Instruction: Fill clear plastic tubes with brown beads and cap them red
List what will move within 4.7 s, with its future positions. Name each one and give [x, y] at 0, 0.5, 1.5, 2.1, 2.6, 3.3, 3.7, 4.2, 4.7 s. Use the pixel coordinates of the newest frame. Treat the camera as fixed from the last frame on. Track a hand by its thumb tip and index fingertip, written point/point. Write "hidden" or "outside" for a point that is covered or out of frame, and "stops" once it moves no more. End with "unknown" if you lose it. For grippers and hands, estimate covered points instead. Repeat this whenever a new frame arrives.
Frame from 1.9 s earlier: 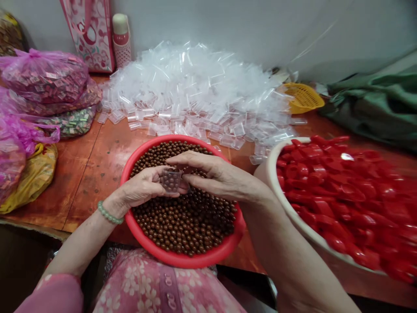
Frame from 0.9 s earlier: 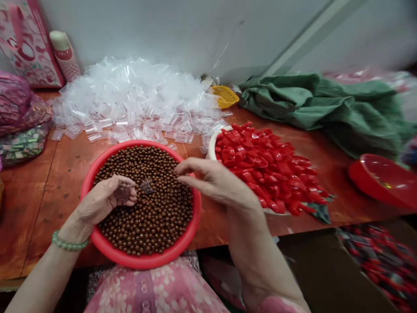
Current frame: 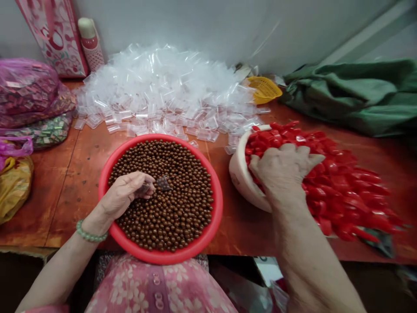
clear plastic tube with brown beads: [143, 189] [144, 189] [134, 186] [136, 189] [143, 193] [143, 190] [143, 190] [141, 191] [136, 190]
red plastic cap: hidden hidden [149, 184] [148, 187] [152, 179] [142, 182] [142, 181] [140, 183] [138, 182]
left hand: [148, 179]/[153, 182] [156, 200]/[156, 186] [149, 189]/[146, 182] [153, 191]/[148, 188] [155, 198]/[154, 195] [158, 196]/[156, 195] [157, 195]/[153, 196] [157, 196]/[153, 197] [149, 193]/[149, 199]

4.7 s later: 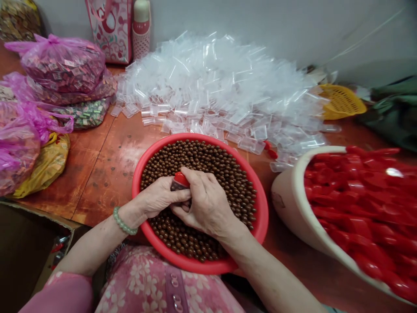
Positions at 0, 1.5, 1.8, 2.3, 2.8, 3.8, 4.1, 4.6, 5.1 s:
clear plastic tube with brown beads: hidden [202, 185] [202, 181] [203, 186] [205, 194] [214, 203] [215, 200] [204, 195] [201, 194]
red plastic cap: hidden hidden hidden hidden hidden hidden [399, 188] [230, 183] [216, 185]
left hand: [202, 194]/[190, 199] [88, 191]/[91, 182] [173, 149]/[174, 141] [207, 191]/[218, 178] [221, 201]/[212, 187] [226, 211]/[222, 203] [226, 211]/[224, 201] [218, 206]/[210, 187] [213, 211]/[209, 192]
right hand: [171, 199]/[177, 168] [254, 180]/[249, 173] [201, 186]/[198, 178] [213, 192]/[200, 176] [371, 223]/[347, 211] [345, 200]/[346, 196] [380, 191]/[369, 177] [237, 185]/[222, 171] [214, 194]/[208, 180]

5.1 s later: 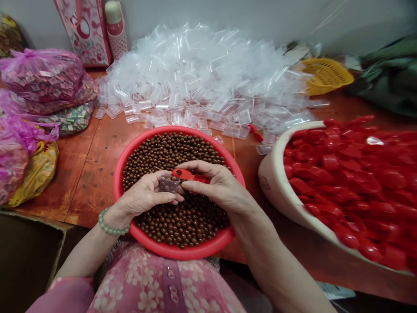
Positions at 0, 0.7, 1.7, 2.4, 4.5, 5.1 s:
clear plastic tube with brown beads: [169, 184] [167, 181] [165, 179] [162, 179] [153, 189] [153, 189]
red plastic cap: [183, 175] [184, 167] [174, 170] [168, 169] [158, 178] [156, 179]
left hand: [181, 199]/[181, 182] [171, 194]/[180, 175] [175, 189]/[177, 179] [174, 188]/[178, 179] [157, 163]/[173, 167] [156, 174]/[167, 178]
right hand: [181, 183]/[177, 171] [184, 172]/[176, 159] [180, 174]/[170, 169] [172, 173]/[166, 166] [146, 195]/[153, 166] [154, 187]/[157, 179]

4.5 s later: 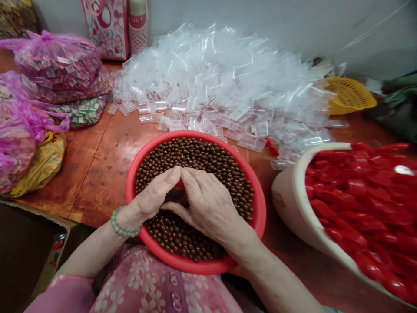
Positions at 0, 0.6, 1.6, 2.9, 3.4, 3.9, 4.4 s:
clear plastic tube with brown beads: [175, 197] [173, 196] [173, 199] [39, 251] hidden hidden hidden
red plastic cap: [179, 184] [174, 184] [171, 186] [37, 237] hidden hidden hidden
left hand: [181, 168]/[196, 174] [175, 179]/[187, 185] [168, 177]/[182, 175] [40, 227]/[51, 226] [104, 130]/[106, 126] [130, 98]/[128, 95] [150, 133]/[156, 124]
right hand: [163, 201]/[175, 171] [171, 193]/[176, 185] [164, 204]/[170, 180] [167, 205]/[162, 186] [177, 183]/[172, 178] [183, 177]/[174, 178] [182, 182]/[177, 180]

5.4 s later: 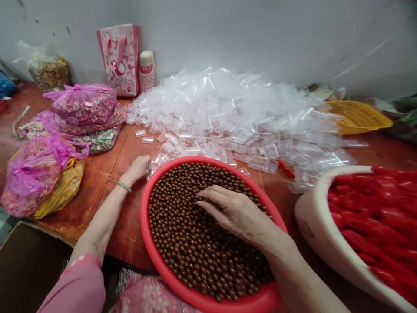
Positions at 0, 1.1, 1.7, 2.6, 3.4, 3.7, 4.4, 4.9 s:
clear plastic tube: hidden [175, 188] hidden hidden [201, 210] [199, 207] [191, 204] [196, 211]
clear plastic tube: hidden [207, 207] hidden hidden [216, 212] [213, 212] [212, 218] hidden
left hand: [150, 168]/[149, 167] [185, 191]/[185, 182] [181, 208]/[183, 198] [173, 206]/[183, 207] [201, 225]/[203, 208] [202, 227]/[206, 204] [200, 215]/[201, 200] [200, 231]/[208, 215]
right hand: [200, 201]/[194, 201] [205, 216]/[206, 202] [241, 216]/[228, 220] [214, 225]/[217, 220] [214, 222]/[211, 205] [211, 222]/[209, 208] [222, 227]/[218, 216] [209, 214]/[189, 200]

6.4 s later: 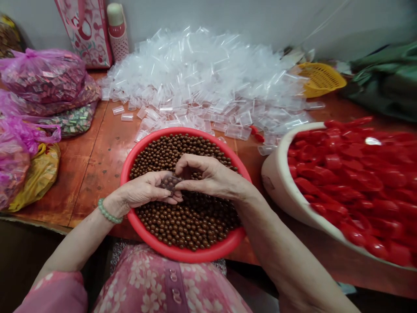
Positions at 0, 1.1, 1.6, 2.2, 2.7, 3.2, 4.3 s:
clear plastic tube: [171, 183] [162, 176] [181, 184] [175, 183] [167, 181] [164, 186] [163, 185]
red plastic cap: hidden hidden hidden [259, 168] [190, 165] [172, 171] [167, 170]
left hand: [177, 197]/[180, 186] [169, 161]/[176, 174] [188, 172]/[191, 177] [165, 158]/[191, 178] [153, 157]/[180, 173] [170, 171]/[175, 180] [161, 166]/[174, 180]
right hand: [175, 186]/[176, 178] [220, 190]/[212, 168] [311, 182]/[310, 184] [267, 165]/[259, 155] [190, 162]/[189, 161] [178, 177]/[176, 172] [163, 170]/[160, 164]

